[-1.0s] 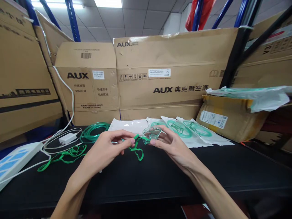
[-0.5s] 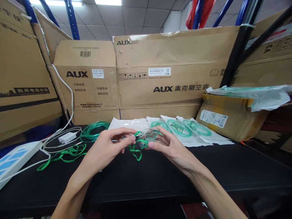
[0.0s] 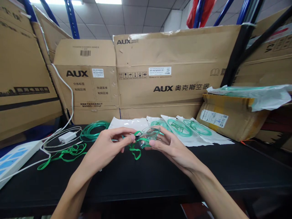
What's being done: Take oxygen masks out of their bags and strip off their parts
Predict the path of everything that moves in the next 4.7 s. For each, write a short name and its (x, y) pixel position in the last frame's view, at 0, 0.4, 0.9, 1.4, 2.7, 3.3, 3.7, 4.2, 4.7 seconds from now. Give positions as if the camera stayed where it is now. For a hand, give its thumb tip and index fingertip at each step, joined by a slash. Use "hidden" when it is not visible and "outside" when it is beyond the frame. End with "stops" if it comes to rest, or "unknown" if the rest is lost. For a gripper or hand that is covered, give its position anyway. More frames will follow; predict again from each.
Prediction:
clear oxygen mask with green strap: (148, 137) (147, 138) (147, 138) (144, 141) (144, 143) (146, 151) (136, 144) (137, 147) (143, 142)
left hand: (136, 135)/(136, 135) (136, 135)/(136, 134) (137, 136)/(136, 136) (139, 137)/(138, 143) (144, 142)/(142, 136) (150, 144)/(149, 140) (139, 137)/(137, 135) (140, 133)/(137, 140) (139, 130)/(135, 131)
right hand: (148, 142)/(147, 131) (148, 144)/(145, 130) (148, 144)/(146, 132) (148, 144)/(143, 135) (153, 134)/(153, 136) (150, 136)/(149, 139) (171, 121)/(172, 123) (155, 131)/(156, 129) (145, 136)/(150, 131)

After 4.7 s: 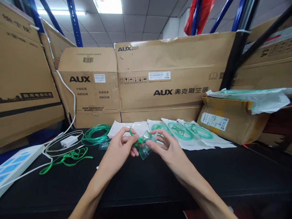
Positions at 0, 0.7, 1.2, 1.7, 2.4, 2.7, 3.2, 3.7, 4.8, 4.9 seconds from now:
clear oxygen mask with green strap: (144, 146) (168, 150) (163, 167) stops
coil of green oxygen tubing: (97, 133) (97, 133) (97, 133) (97, 133) (99, 132) (99, 131) (100, 131) (98, 130) (84, 114) (83, 113)
left hand: (140, 134)/(136, 135) (139, 165)/(131, 167) (129, 160)/(127, 165) (98, 143)/(97, 139) (101, 140)/(100, 138) (99, 129)/(98, 130) (101, 135)/(99, 134) (98, 131)/(96, 130) (86, 108)/(83, 107) (86, 106)/(82, 105)
right hand: (146, 140)/(150, 135) (163, 150)/(161, 142) (163, 175)/(158, 156) (162, 175)/(159, 155) (161, 171)/(158, 155) stops

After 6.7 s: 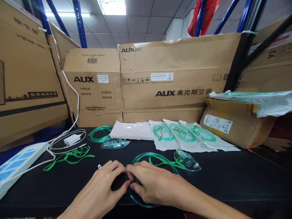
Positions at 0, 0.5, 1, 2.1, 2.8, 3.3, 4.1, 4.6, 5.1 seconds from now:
clear oxygen mask with green strap: (187, 161) (187, 161) (187, 161) (160, 171) (159, 174) (154, 156) (156, 153) (154, 153) (153, 153)
coil of green oxygen tubing: (153, 178) (146, 180) (150, 183) (145, 178) (143, 179) (143, 175) (143, 178) stops
left hand: (126, 179)/(129, 179) (121, 167)/(127, 160) (154, 211)/(153, 190) (135, 178)/(140, 182) (137, 170)/(141, 170) (139, 149)/(141, 153) (139, 147)/(144, 150) (140, 146)/(145, 151) (140, 145)/(144, 147)
right hand: (133, 186)/(130, 182) (147, 195)/(138, 190) (186, 157)/(185, 146) (154, 171)/(151, 165) (152, 176)/(147, 161) (145, 154)/(146, 158) (146, 152)/(146, 155) (145, 148)/(152, 158) (144, 148)/(145, 149)

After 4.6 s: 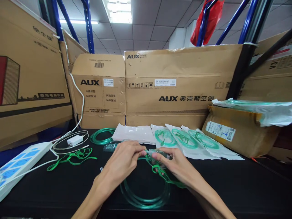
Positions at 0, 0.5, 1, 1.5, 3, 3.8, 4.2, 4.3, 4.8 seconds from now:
clear oxygen mask with green strap: (158, 158) (156, 158) (157, 158) (157, 157) (155, 159) (158, 158) (158, 151) (155, 153) (152, 154)
left hand: (143, 150)/(148, 156) (143, 150)/(148, 151) (142, 147)/(147, 152) (141, 145)/(146, 148) (144, 149)/(147, 150) (142, 151)/(147, 156) (146, 154)/(148, 152) (145, 156)/(147, 157) (142, 156)/(144, 160)
right hand: (149, 152)/(156, 163) (148, 152)/(148, 153) (151, 147)/(147, 158) (151, 156)/(154, 161) (148, 151)/(153, 162) (152, 154)/(152, 156) (155, 155)/(150, 144) (154, 157)/(148, 145) (150, 159)/(144, 147)

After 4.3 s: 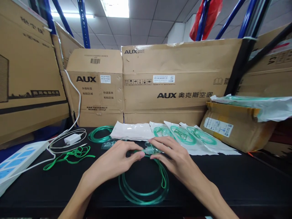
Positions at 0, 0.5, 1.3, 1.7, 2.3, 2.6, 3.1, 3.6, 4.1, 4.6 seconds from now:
clear oxygen mask with green strap: (154, 150) (151, 151) (152, 152) (154, 151) (154, 153) (155, 152) (154, 152) (152, 154) (146, 157) (146, 156)
left hand: (144, 153)/(146, 153) (141, 153)/(143, 157) (140, 151)/(142, 158) (144, 149)/(147, 150) (142, 146)/(145, 149) (141, 147)/(145, 151) (140, 148)/(144, 153) (141, 155)/(143, 159) (136, 159)/(137, 165) (137, 158)/(137, 164)
right hand: (153, 153)/(147, 142) (149, 156)/(143, 144) (146, 156)/(143, 147) (147, 153)/(146, 147) (148, 151)/(148, 152) (149, 152)/(148, 148) (149, 153)/(147, 147) (148, 159)/(145, 147) (146, 161)/(139, 150) (146, 162)/(140, 151)

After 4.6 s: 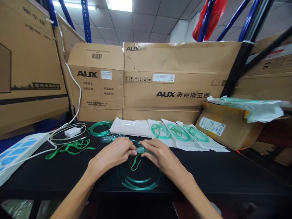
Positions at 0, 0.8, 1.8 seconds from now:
left hand: (135, 150)/(135, 156) (132, 147)/(133, 155) (139, 150)/(140, 154)
right hand: (143, 155)/(137, 144) (141, 153)/(138, 144) (143, 154)/(143, 149)

